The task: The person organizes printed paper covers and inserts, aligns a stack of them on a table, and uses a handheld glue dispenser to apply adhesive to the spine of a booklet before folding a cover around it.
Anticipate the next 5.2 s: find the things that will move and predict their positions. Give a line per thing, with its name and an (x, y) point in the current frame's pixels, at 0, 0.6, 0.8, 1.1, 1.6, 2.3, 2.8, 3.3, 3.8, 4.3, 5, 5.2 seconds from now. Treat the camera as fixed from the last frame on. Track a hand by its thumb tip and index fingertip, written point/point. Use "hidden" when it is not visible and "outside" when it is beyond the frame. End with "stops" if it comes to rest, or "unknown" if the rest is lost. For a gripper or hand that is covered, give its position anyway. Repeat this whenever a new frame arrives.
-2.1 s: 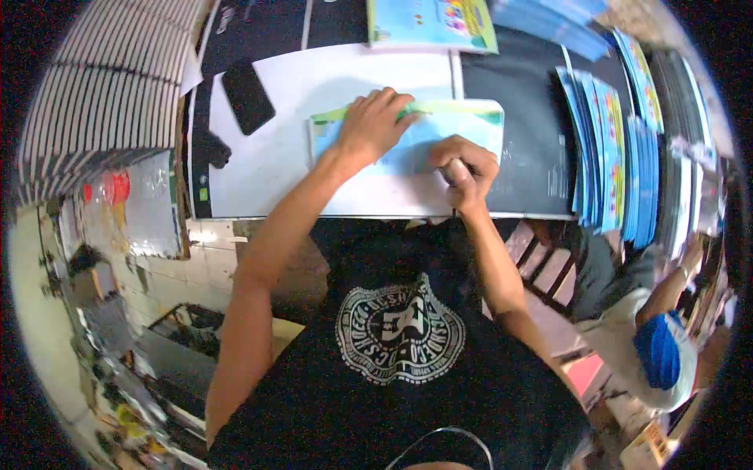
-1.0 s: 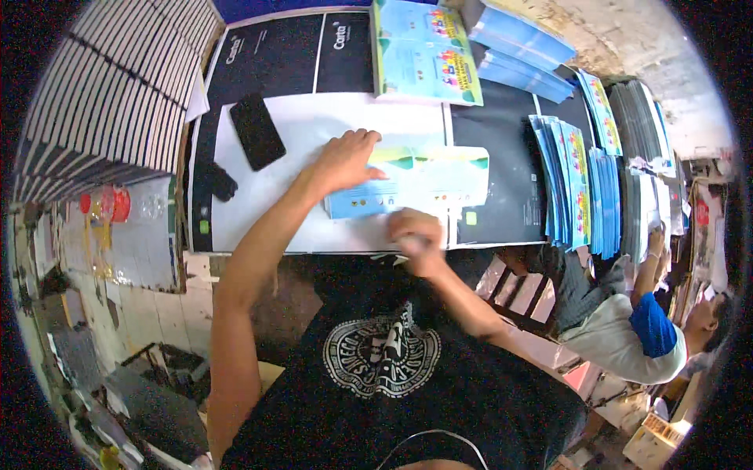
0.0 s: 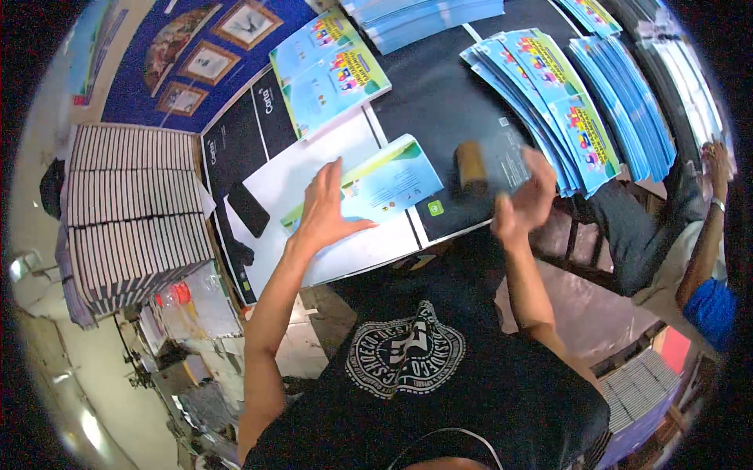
stack of creased blue and green printed covers: (365, 192) (372, 194) (369, 196) (374, 191) (368, 199) (335, 205) (366, 210) (363, 214) (370, 211) (362, 210) (331, 207) (351, 210)
brown cylindrical hand tool: (472, 167) (469, 138) (429, 58) (428, 53) (421, 63) stops
left hand: (371, 225)/(343, 160) (325, 237)/(304, 226) (321, 237)/(304, 229) (325, 235)/(309, 225) (319, 234)/(306, 224) (268, 227)/(281, 217) (288, 233)/(311, 221) (306, 232)/(313, 228) (319, 226)/(324, 224) (309, 234)/(308, 229) (281, 256)/(275, 244) (294, 240)/(303, 231)
right hand: (493, 190)/(527, 157) (468, 148)/(472, 119) (432, 61)/(435, 45) (427, 65)/(428, 39) (435, 181)/(460, 142) (406, 217)/(403, 153) (433, 139)/(426, 159) (417, 153)/(434, 158) (418, 159)/(432, 177) (429, 157)/(437, 166) (432, 169)/(439, 165) (420, 163)/(435, 173)

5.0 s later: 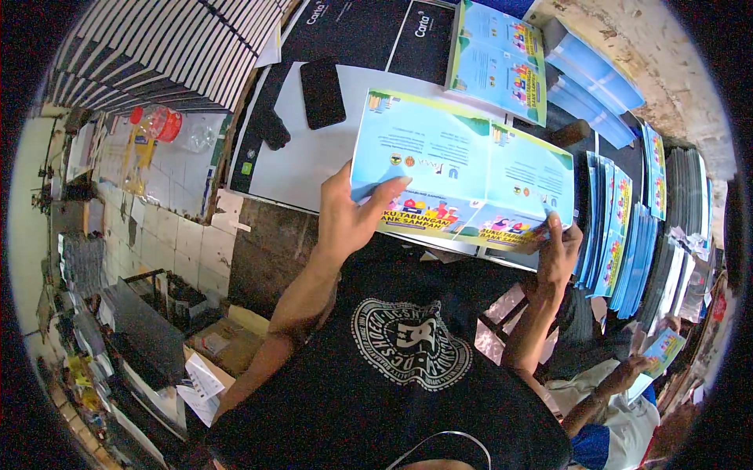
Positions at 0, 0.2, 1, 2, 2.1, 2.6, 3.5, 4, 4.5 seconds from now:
stack of creased blue and green printed covers: (471, 176) (463, 187) (451, 189) (468, 183) (466, 192) (462, 192) (547, 225) stops
single printed cover sheet with white back: hidden hidden hidden hidden hidden hidden (565, 104) (563, 108) (559, 48)
left hand: (403, 182)/(391, 162) (393, 169)/(392, 166) (399, 178)/(390, 178) (412, 156)/(400, 158) (408, 168)/(386, 167) (412, 189)/(389, 168) (427, 46)/outside (533, 66)/(514, 49) (577, 135)/(548, 53)
right hand: (549, 214)/(545, 212) (537, 200)/(532, 212) (502, 196)/(510, 208) (534, 197)/(534, 204) (525, 196)/(526, 202) (509, 203)/(528, 207) (625, 133)/(620, 131) (614, 136)/(613, 134) (539, 153)/(572, 75)

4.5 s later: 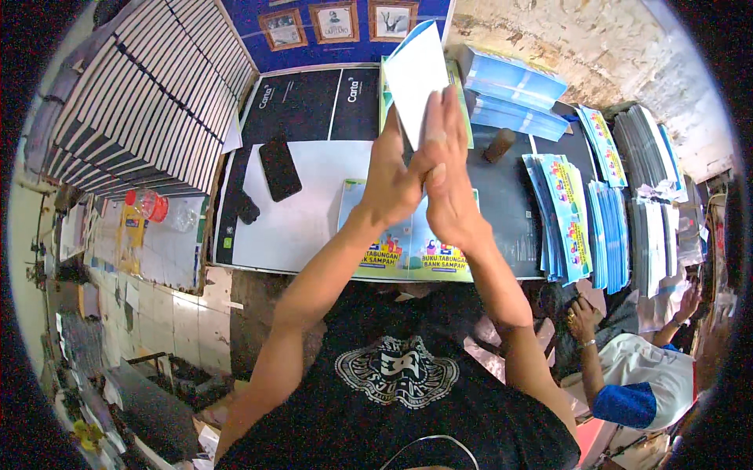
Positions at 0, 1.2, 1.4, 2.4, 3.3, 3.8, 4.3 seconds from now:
single printed cover sheet with white back: (418, 82) (414, 186) (414, 190) (390, 249) (377, 279) (342, 306) (398, 246)
left hand: (444, 141)/(421, 87) (394, 155)/(364, 188) (385, 159)/(365, 183) (368, 291)/(372, 290) (279, 209)/(263, 215) (195, 243)/(189, 256) (281, 287)/(257, 262)
right hand: (422, 167)/(440, 97) (469, 142)/(460, 160) (469, 140)/(463, 168) (393, 298)/(403, 284) (410, 289)/(419, 279) (443, 325)/(453, 316) (445, 315)/(465, 313)

